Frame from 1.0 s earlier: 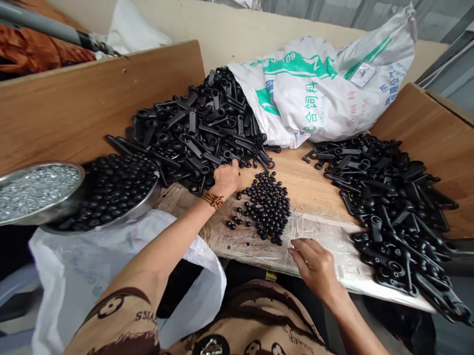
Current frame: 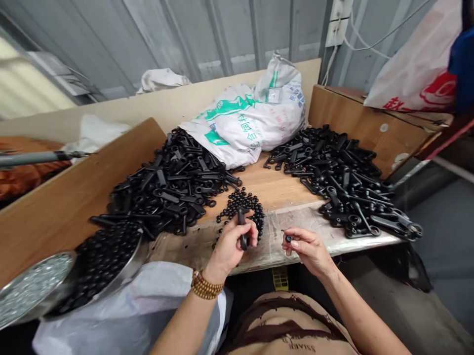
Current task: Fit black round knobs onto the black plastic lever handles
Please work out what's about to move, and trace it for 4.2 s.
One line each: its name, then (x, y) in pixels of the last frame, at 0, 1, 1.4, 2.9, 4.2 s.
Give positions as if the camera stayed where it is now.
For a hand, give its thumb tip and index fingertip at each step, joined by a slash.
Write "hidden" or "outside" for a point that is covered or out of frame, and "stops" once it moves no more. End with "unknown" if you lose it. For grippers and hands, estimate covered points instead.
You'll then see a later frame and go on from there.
black plastic lever handle: (242, 229) (270, 243) (277, 237) (336, 197) hidden
left hand: (251, 226)/(252, 216) (275, 246)/(280, 239) (273, 244)/(279, 233) (271, 248)/(271, 235) (193, 220)/(199, 217)
right hand: (292, 244)/(286, 234) (283, 244)/(279, 238) (284, 238)/(279, 236) (339, 204)/(342, 212) (267, 216)/(266, 218)

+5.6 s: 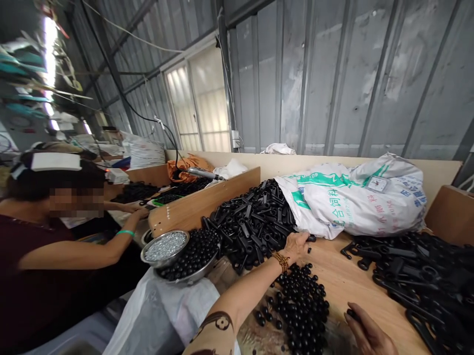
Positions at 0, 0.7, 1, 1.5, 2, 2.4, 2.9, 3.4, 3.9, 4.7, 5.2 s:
black plastic lever handle: (307, 238) (322, 348) (319, 352) (323, 351) outside outside outside outside outside outside outside
black round knob: (350, 327) outside outside outside outside outside outside outside hidden hidden hidden
left hand: (309, 247)/(313, 244) outside (326, 329)/(342, 348) outside/(339, 331) outside/(337, 329) outside/(334, 329) (336, 335)/(338, 341) (335, 351)/(339, 353) outside/(348, 326) (316, 346)/(315, 330) (295, 330)/(297, 319)

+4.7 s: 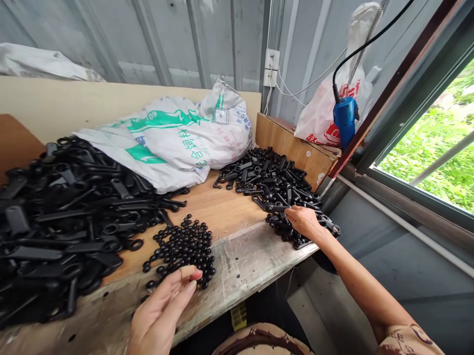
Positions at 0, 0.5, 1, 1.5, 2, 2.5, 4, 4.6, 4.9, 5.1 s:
black plastic lever handle: (278, 209) (266, 208) hidden hidden hidden hidden hidden hidden hidden hidden
black plastic lever handle: hidden hidden hidden hidden (168, 183) (152, 303) (187, 307) (202, 301) (208, 298) (211, 301)
left hand: (190, 286)/(191, 273) (162, 301)/(167, 286) (82, 283)/(98, 274) (175, 208)/(181, 206) (176, 186)/(173, 178) (169, 276)/(166, 271) (196, 308)/(197, 291) (202, 305)/(207, 281) (202, 310)/(203, 277) (206, 314)/(207, 279)
right hand: (288, 216)/(288, 218) (275, 213)/(275, 214) (220, 250)/(213, 251) (215, 248)/(207, 250) (211, 252)/(208, 249) (214, 247)/(211, 249) (207, 308)/(196, 308) (215, 295)/(211, 291) (220, 295)/(215, 292) (223, 298)/(218, 294)

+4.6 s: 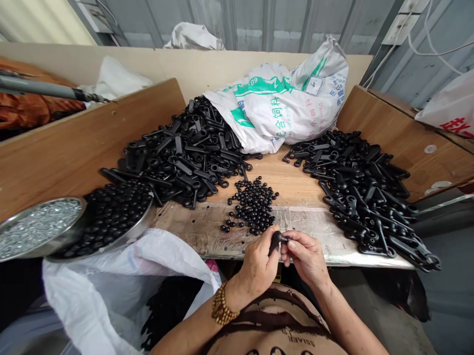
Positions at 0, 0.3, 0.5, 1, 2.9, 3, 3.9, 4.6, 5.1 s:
black plastic lever handle: (274, 242) (278, 242) (279, 246) (292, 253) (417, 212) hidden hidden hidden hidden
black round knob: (287, 240) (288, 242) (290, 246) (300, 253) hidden hidden hidden hidden hidden
black plastic lever handle: hidden hidden hidden hidden hidden hidden (255, 152) (238, 155) (217, 158)
left hand: (274, 244)/(280, 230) (271, 247)/(277, 225) (273, 252)/(280, 228) (285, 251)/(291, 230) unknown
right hand: (288, 243)/(283, 238) (290, 245)/(285, 241) (291, 249)/(287, 244) (303, 252)/(296, 251) (418, 209)/(413, 208) (403, 209)/(400, 205) (277, 204)/(271, 204) (280, 204)/(275, 207) (283, 193)/(282, 194)

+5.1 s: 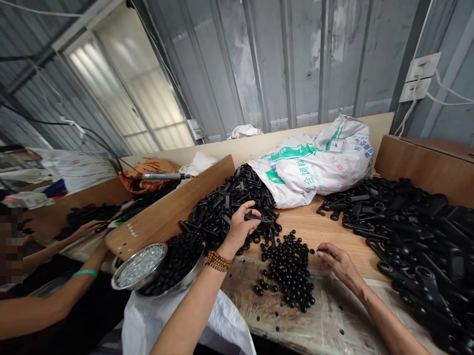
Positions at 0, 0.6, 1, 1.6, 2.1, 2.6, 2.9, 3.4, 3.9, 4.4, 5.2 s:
black plastic lever handle: (253, 217) outside (327, 354) (328, 336) (341, 337) outside outside hidden hidden hidden hidden
black round knob: hidden (352, 322) outside (349, 344) (359, 340) hidden hidden hidden hidden hidden hidden
black plastic lever handle: hidden hidden hidden hidden hidden hidden hidden hidden (274, 226) (261, 243) (321, 310)
black round knob: hidden hidden hidden hidden hidden hidden hidden hidden hidden (313, 260) (355, 317)
left hand: (257, 221)/(254, 204) outside outside (330, 338)/(334, 341) (340, 337)/(342, 334) (327, 325)/(318, 289) (323, 340)/(325, 315) (263, 245)/(271, 243) (273, 239)/(278, 240) (267, 247)/(269, 242) (331, 308)/(333, 310)
right hand: (318, 253)/(318, 254) (360, 329)/(345, 312) outside (354, 345)/(344, 336) (363, 340)/(354, 340) outside outside (340, 265)/(333, 258) (312, 256)/(311, 255) (313, 263)/(309, 257) (361, 328)/(351, 309)

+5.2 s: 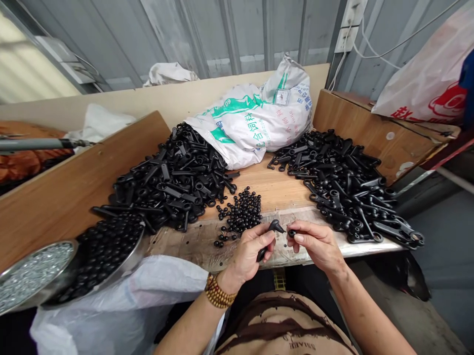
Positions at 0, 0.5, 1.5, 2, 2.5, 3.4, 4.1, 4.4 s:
black plastic lever handle: (267, 238) (266, 240) (269, 242) (279, 233) (346, 202) hidden hidden hidden
black round knob: (291, 233) (285, 238) (281, 242) (292, 228) hidden hidden hidden hidden
black plastic lever handle: hidden hidden hidden hidden hidden hidden (233, 170) (231, 193)
black round knob: hidden hidden hidden hidden hidden hidden (266, 204) (279, 202)
left hand: (274, 233)/(277, 234) (269, 240)/(274, 235) (268, 244)/(270, 226) (280, 241)/(275, 217) (257, 241)/(256, 225) (202, 196)/(204, 192) (236, 171)/(234, 172) (241, 194)/(239, 197)
right hand: (294, 238)/(289, 228) (289, 244)/(282, 233) (283, 242)/(278, 239) (295, 226)/(291, 227) (357, 207)/(348, 204) (271, 218)/(262, 212) (265, 207)/(264, 205) (282, 202)/(278, 200)

